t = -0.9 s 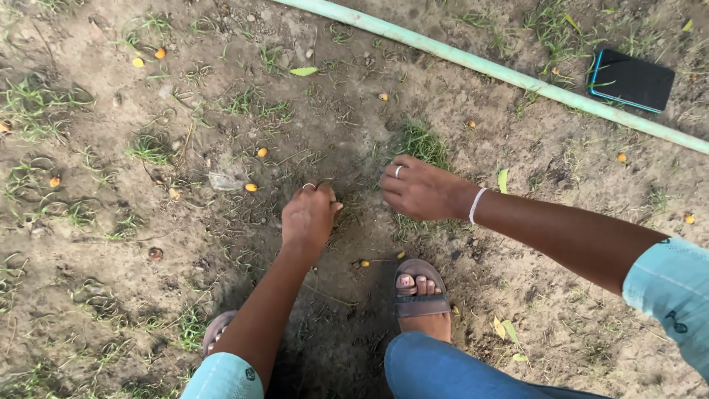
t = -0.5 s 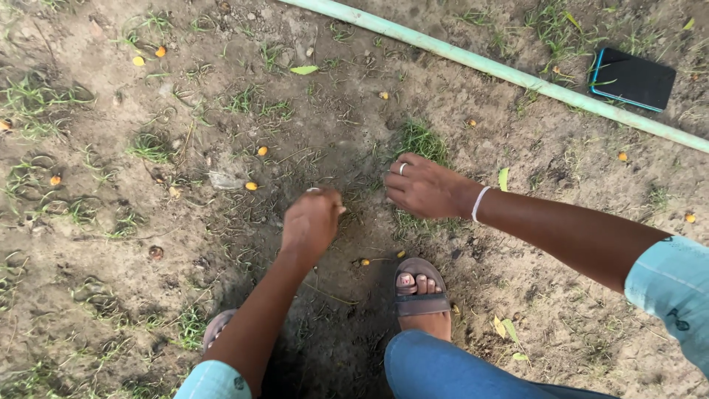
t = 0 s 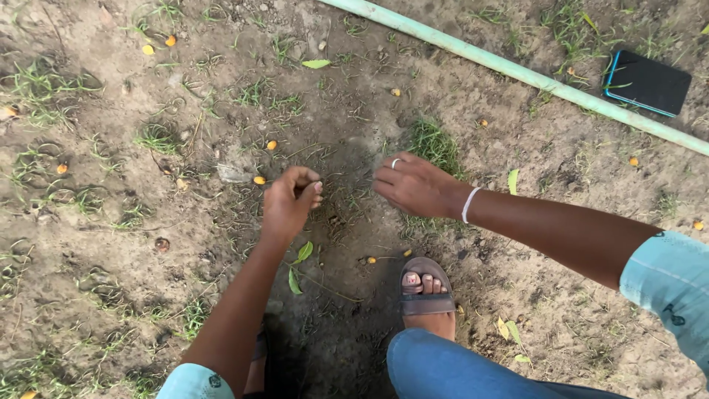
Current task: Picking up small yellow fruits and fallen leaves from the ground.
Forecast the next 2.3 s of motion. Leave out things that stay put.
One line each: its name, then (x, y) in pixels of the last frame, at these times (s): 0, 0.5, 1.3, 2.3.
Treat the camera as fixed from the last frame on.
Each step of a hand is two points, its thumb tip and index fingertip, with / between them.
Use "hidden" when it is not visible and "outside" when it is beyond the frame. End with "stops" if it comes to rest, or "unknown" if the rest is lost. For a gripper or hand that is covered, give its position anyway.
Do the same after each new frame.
pile of pulled green grass: (432, 168) (432, 168) (432, 168) (503, 200)
left hand: (316, 183)/(315, 181) (342, 203)/(335, 199) (345, 203)/(340, 197) (488, 179)/(477, 164)
right hand: (384, 196)/(384, 186) (392, 187)/(384, 182) (420, 160)/(427, 144) (418, 238)/(407, 226)

